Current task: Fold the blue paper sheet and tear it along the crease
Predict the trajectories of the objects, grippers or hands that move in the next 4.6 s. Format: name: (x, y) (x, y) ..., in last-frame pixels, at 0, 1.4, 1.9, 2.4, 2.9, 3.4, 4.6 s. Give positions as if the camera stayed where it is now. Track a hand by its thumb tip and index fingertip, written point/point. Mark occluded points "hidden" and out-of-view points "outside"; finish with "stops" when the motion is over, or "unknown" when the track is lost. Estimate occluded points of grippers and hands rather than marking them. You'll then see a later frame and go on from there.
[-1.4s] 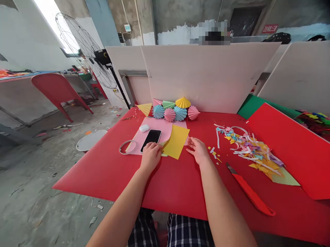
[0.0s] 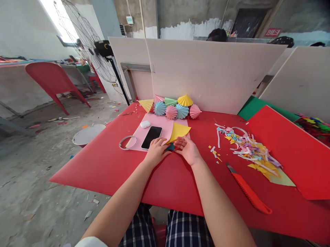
black smartphone: (152, 137) (152, 137) (154, 136) (155, 150) (162, 173) stops
yellow paper sheet: (178, 132) (175, 131) (176, 132) (177, 132) (178, 133) (175, 127) (168, 123)
left hand: (172, 152)/(171, 145) (173, 149)/(169, 149) (153, 139)/(152, 132) (154, 160)/(151, 144) (163, 178)/(164, 159) (154, 142)/(158, 137) (150, 136)/(153, 136)
right hand: (185, 135)/(179, 138) (168, 139)/(168, 137) unknown

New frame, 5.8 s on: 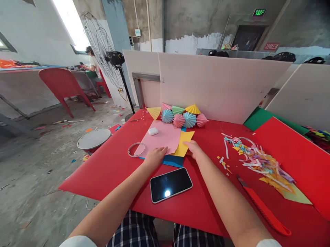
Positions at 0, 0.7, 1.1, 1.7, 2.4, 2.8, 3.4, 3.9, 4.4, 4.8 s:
blue paper sheet: (173, 161) (173, 161) (173, 161) (173, 161) (173, 161) (173, 161) (173, 161) (173, 161) (170, 149) (170, 150)
yellow paper sheet: (184, 143) (202, 136) (175, 144) (163, 143) (159, 138) stops
pink paper sheet: (162, 139) (169, 150) (169, 150) (169, 150) (169, 150) (169, 150) (170, 140) stops
left hand: (163, 154)/(168, 148) (161, 155)/(166, 151) (163, 159)/(159, 161) (154, 134)/(153, 128) (164, 152)/(166, 140) (169, 161)/(167, 151) (162, 152)/(165, 146) (161, 152)/(165, 145) stops
right hand: (182, 140)/(181, 140) (207, 141)/(207, 141) (180, 143)/(182, 140) (172, 140)/(173, 140) (173, 135)/(171, 138) (181, 140)/(180, 140) (182, 139)/(183, 138) (184, 140)/(184, 137) (181, 139)/(184, 136) (178, 142)/(177, 137)

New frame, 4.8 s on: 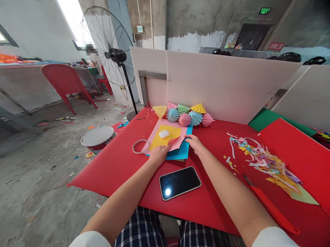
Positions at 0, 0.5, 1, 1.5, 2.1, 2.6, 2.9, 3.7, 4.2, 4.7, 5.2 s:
blue paper sheet: (181, 149) (183, 149) (207, 146) (227, 159) (224, 156) (228, 152) stops
pink paper sheet: (178, 140) (178, 141) (178, 141) (180, 148) (181, 144) (182, 139) (184, 135) stops
stack of light green paper sheets: hidden hidden (172, 154) (172, 154) (172, 154) (172, 150) (172, 147) (170, 146) (169, 147) (170, 147) (168, 149)
left hand: (165, 151)/(171, 144) (165, 150)/(171, 144) (167, 151)/(172, 146) (177, 160)/(172, 152) (173, 157)/(173, 147) (173, 155)/(172, 147) (172, 153)/(171, 151) (169, 148)/(167, 150) stops
right hand: (185, 140)/(184, 136) (187, 141)/(184, 139) (219, 144)/(216, 143) (243, 158)/(239, 156) (244, 156)/(243, 153) (185, 160)/(181, 159) (183, 156)/(177, 147) (179, 145)/(178, 137) (180, 146)/(178, 137) (180, 144)/(180, 145) (178, 146)/(178, 145)

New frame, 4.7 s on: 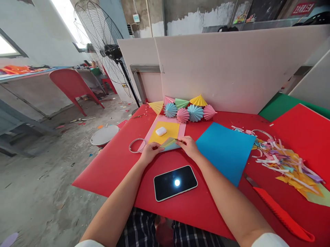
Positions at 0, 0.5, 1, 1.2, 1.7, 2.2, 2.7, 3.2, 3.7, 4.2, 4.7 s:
black smartphone: (175, 183) (175, 183) (175, 183) (175, 183) (177, 182) (172, 154) (169, 142) (167, 143) (162, 145) (167, 148) (167, 148)
left hand: (165, 148)/(161, 149) (164, 148)/(163, 150) (165, 149)/(163, 151) (165, 153)/(165, 151) (174, 199)/(173, 171) (170, 165)/(163, 150) (170, 151)/(162, 139) (170, 151)/(158, 139) (191, 148)/(181, 136) (189, 139)/(192, 143) (183, 145)/(209, 148)
right hand: (176, 142)/(176, 143) (174, 144)/(174, 143) (175, 145)/(175, 144) (174, 147)/(176, 147) (180, 139)/(181, 146) (188, 132)/(185, 140) (187, 132)/(184, 140) (226, 141)/(221, 142) (253, 149)/(246, 148) (257, 149)/(253, 146) (191, 157)/(186, 144)

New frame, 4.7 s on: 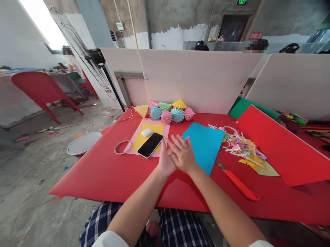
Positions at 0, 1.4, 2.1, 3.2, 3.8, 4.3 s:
blue paper sheet: (204, 145) (199, 146) (239, 129) (136, 159) (151, 157) (153, 159)
left hand: (164, 140)/(185, 141) (172, 165)/(171, 171) (174, 176)/(170, 161) (132, 159)/(136, 157) (138, 165)/(140, 159) (140, 166)/(141, 160)
right hand: (171, 151)/(167, 140) (207, 168)/(203, 161) (272, 138)/(268, 131) (195, 148)/(192, 142) (204, 149)/(205, 141) (221, 138)/(219, 136)

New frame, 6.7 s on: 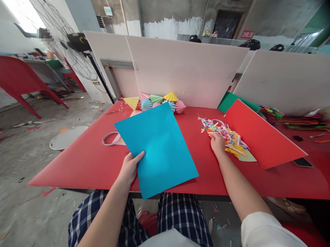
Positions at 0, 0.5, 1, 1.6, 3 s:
blue paper sheet: (157, 148) (150, 125) (195, 159) (183, 140) (180, 128)
left hand: (144, 151)/(144, 146) (142, 140)/(138, 136) (175, 163)/(185, 162) (165, 145)/(167, 146) (174, 139)/(165, 132)
right hand: (213, 138)/(208, 133) (203, 137)/(198, 135) unknown

